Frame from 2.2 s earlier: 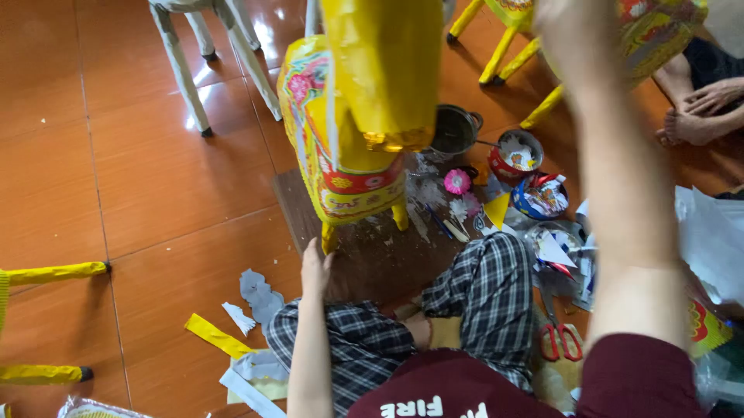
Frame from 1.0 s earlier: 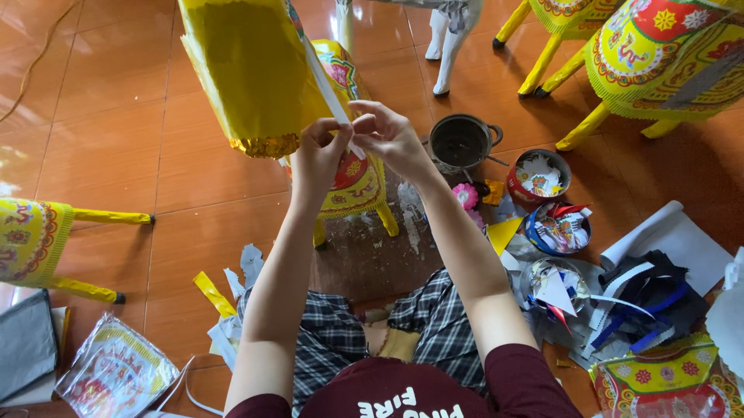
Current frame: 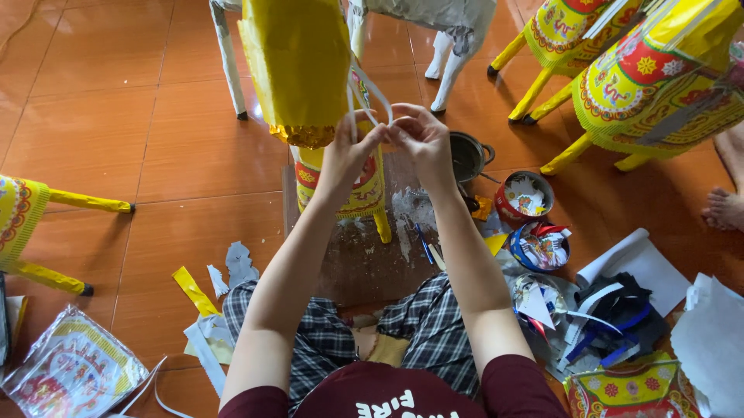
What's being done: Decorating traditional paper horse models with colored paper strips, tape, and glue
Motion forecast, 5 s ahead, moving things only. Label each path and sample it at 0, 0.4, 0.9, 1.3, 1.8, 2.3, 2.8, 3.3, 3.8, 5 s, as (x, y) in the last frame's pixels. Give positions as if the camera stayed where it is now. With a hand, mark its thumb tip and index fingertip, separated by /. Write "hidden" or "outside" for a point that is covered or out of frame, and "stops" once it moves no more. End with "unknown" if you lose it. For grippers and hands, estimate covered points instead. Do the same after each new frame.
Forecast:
yellow decorated paper horse: (320, 116) (320, 116) (320, 135) (317, 116) stops
long thin white paper strip: (372, 91) (391, 55) hidden hidden hidden hidden hidden (326, 100) (326, 100) hidden
left hand: (383, 125)/(375, 115) (372, 129)/(372, 130) (375, 226)/(375, 223) (295, 242)/(298, 238) (299, 252)/(301, 248) (297, 257)/(299, 255) (291, 262)/(292, 260) (296, 272)/(297, 268) (289, 282)/(289, 279) (287, 257)/(289, 256)
right hand: (389, 126)/(394, 104) (446, 94)/(457, 70) (396, 158)/(395, 146) (442, 230)/(442, 233) (521, 279)/(515, 286) (567, 368)/(571, 358) (557, 329)/(559, 319) (566, 331)/(569, 327) (577, 336)/(576, 333) (293, 263)/(288, 266)

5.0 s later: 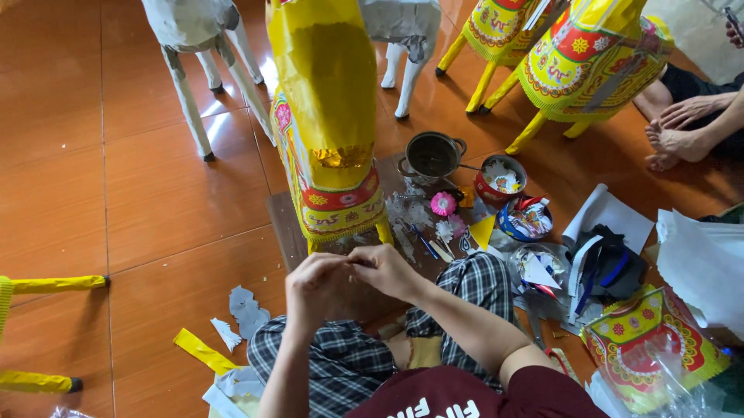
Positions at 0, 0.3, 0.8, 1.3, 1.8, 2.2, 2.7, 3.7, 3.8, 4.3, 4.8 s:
blue zigzag-edged paper strip: hidden (305, 259) (390, 212) (433, 128) (402, 108) (368, 131) (362, 139) (392, 128) (391, 127) (371, 130) (376, 113)
left hand: (342, 266)/(346, 263) (221, 250)/(220, 248) (138, 233)/(136, 232) (153, 165)/(149, 162) (221, 139)/(220, 136) (289, 123)/(286, 121) (300, 118)/(300, 118) (338, 102)/(337, 103) (337, 103)/(337, 105) (322, 111)/(312, 100) (308, 134)/(315, 115)
right hand: (347, 271)/(344, 274) (393, 258)/(391, 261) (552, 164)/(551, 153) (568, 102)/(570, 96) (519, 97)/(517, 94) (405, 108)/(406, 105) (366, 99)/(368, 102) (403, 111)/(392, 117) (404, 109)/(393, 113) (397, 99)/(389, 94) (398, 104)/(374, 86)

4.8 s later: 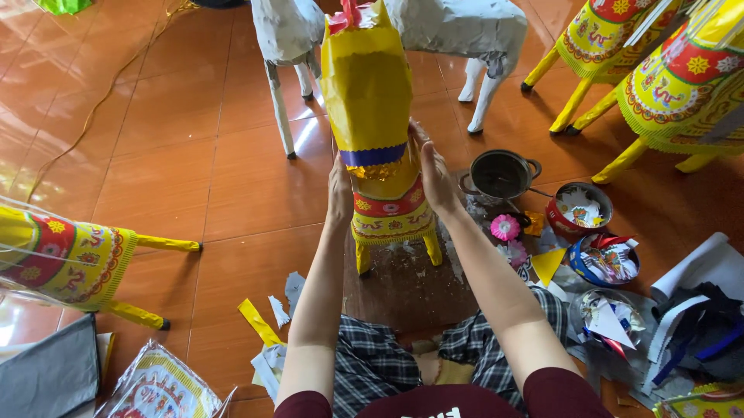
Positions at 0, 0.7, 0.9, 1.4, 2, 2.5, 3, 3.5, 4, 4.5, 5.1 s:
white paper tassel: outside outside outside outside outside outside outside outside (361, 346) (435, 319) (475, 230)
white paper tassel: hidden hidden hidden hidden outside outside outside outside outside outside (312, 254)
left hand: (337, 158)/(350, 139) (332, 152)/(346, 137) (302, 167)/(318, 149) (219, 379)/(216, 374) (211, 413)/(213, 411) outside (234, 365)/(225, 354) (331, 334)/(314, 320) outside outside (293, 281)/(290, 277)
right hand: (426, 139)/(408, 117) (430, 130)/(408, 116) (446, 165)/(435, 160) (502, 296)/(504, 294) (511, 290)/(508, 281) (515, 285)/(511, 277) (446, 299)/(443, 295) (359, 305)/(350, 299) (396, 293)/(386, 280) (462, 284)/(458, 278) (478, 208)/(478, 201)

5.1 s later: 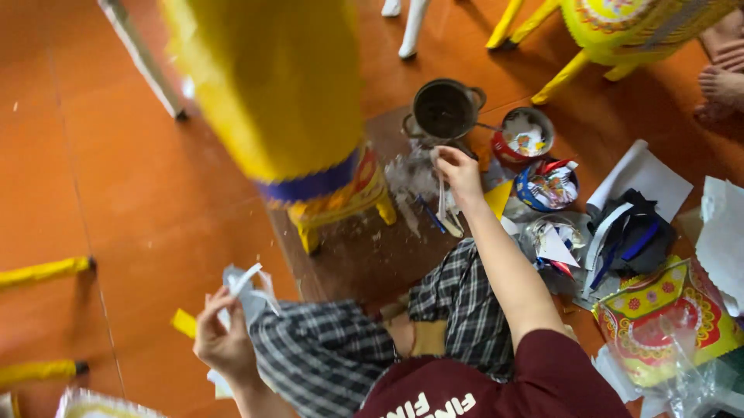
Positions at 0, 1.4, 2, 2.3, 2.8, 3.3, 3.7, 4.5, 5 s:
white paper tassel: (444, 195) (409, 192) (447, 233) (367, 254) (376, 246) (402, 231) (376, 175) (355, 197) (357, 187)
white paper tassel: (250, 288) (325, 286) (331, 313) (333, 319) (337, 314) (297, 286) (256, 217) (271, 219) (290, 226)
left hand: (237, 301)/(230, 300) (329, 269)/(327, 260) (351, 272)/(349, 252) (350, 274)/(348, 255) (347, 276)/(348, 257) (295, 238)/(288, 216) (239, 185)/(226, 144) (275, 204)/(240, 142) (259, 207)/(236, 139)
right hand: (440, 161)/(437, 151) (416, 176)/(413, 184) (369, 258)/(358, 256) (369, 273)/(354, 272) (377, 246)/(355, 248) (405, 199)/(387, 193) (375, 147)/(359, 120) (356, 134)/(343, 114) (370, 140)/(351, 124)

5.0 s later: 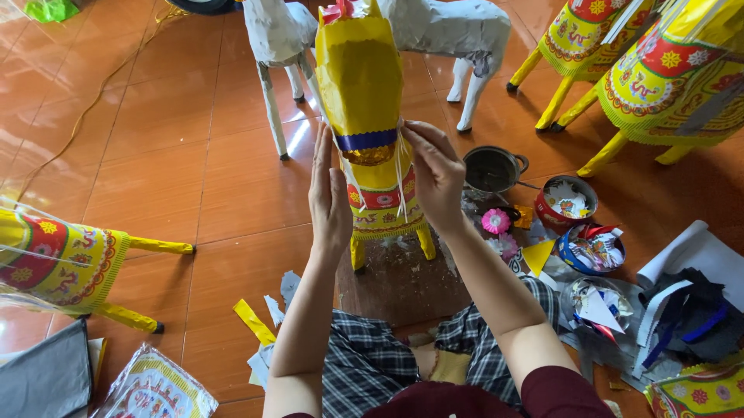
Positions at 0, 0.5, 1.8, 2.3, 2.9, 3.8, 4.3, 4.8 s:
white paper tassel: (400, 174) (398, 175) (418, 192) stops
white paper tassel: (351, 180) (358, 188) (367, 192) stops
black and white paper eye: hidden hidden (500, 260) (506, 258) (410, 275) (321, 300) (334, 296) (337, 302)
black and white paper eye: hidden hidden hidden hidden (506, 245) (507, 261) (526, 260) (522, 265)
left hand: (334, 167)/(328, 127) (335, 167)/(331, 127) (366, 316)/(369, 313) (374, 311)/(376, 310) (407, 279)/(407, 279) (323, 300)/(322, 296) (332, 299)/(331, 296) (335, 307)/(336, 299)
right hand: (412, 139)/(400, 124) (411, 141)/(393, 124) (501, 257)/(497, 261) (504, 272)/(500, 272) (424, 302)/(410, 285) (502, 273)/(519, 278) (527, 262)/(529, 260) (534, 266)/(536, 262)

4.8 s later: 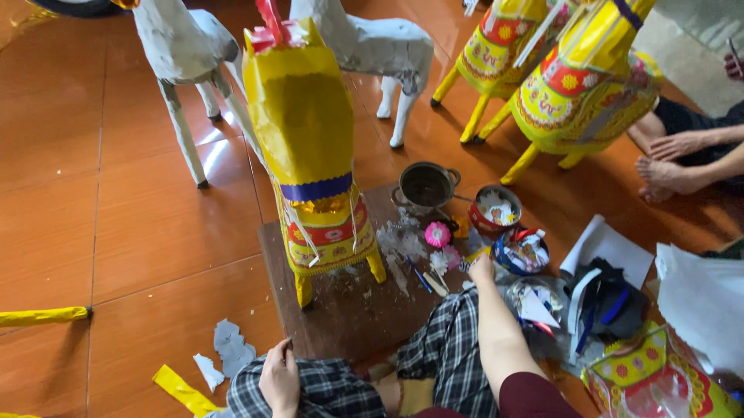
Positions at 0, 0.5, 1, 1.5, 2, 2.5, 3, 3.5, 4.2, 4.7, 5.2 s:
black and white paper eye: (288, 345) (277, 321) (283, 158) (307, 139) (298, 138) (298, 139) (294, 134) stops
black and white paper eye: (465, 266) (475, 263) (474, 263) (427, 190) (369, 122) (367, 124) (368, 122) (365, 121) (370, 118) stops
left hand: (288, 352)/(287, 341) (276, 328)/(272, 318) (286, 158)/(273, 149) (308, 136)/(292, 134) (286, 152)/(288, 133) (284, 168)/(301, 134) (292, 167)/(306, 126) (281, 165)/(299, 124) (297, 183)/(310, 143) (295, 190)/(306, 156) (281, 259)/(276, 241)
right hand: (475, 264)/(476, 260) (481, 260)/(479, 258) (474, 258)/(473, 252) (425, 178)/(423, 180) (376, 118)/(386, 110) (367, 122)/(373, 117) (370, 123)/(368, 99) (369, 120)/(363, 97) (388, 137)/(367, 115) (394, 150)/(370, 133) (423, 220)/(418, 209)

